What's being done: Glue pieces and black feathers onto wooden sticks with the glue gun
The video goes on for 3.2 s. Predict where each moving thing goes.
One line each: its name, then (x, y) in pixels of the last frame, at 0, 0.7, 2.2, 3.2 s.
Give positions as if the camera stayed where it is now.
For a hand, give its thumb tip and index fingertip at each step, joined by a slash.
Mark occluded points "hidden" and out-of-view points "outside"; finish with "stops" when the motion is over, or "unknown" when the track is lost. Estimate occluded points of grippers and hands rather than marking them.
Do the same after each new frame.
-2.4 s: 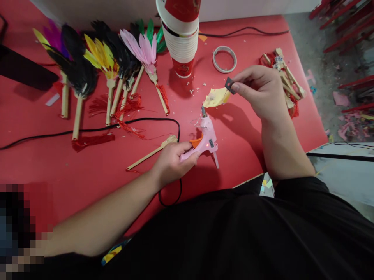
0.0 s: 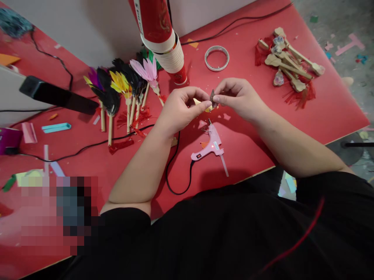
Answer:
small flat grey piece: (212, 97) (213, 103) (219, 94) (212, 95)
yellow paper scrap: (204, 105) hidden (209, 109) (206, 115)
left hand: (213, 103)/(206, 103) (219, 105)/(206, 106) (210, 95)/(199, 98) (213, 102)/(208, 103)
right hand: (204, 103)/(217, 96) (212, 103)/(215, 102) (212, 89)/(223, 93) (209, 95)/(219, 93)

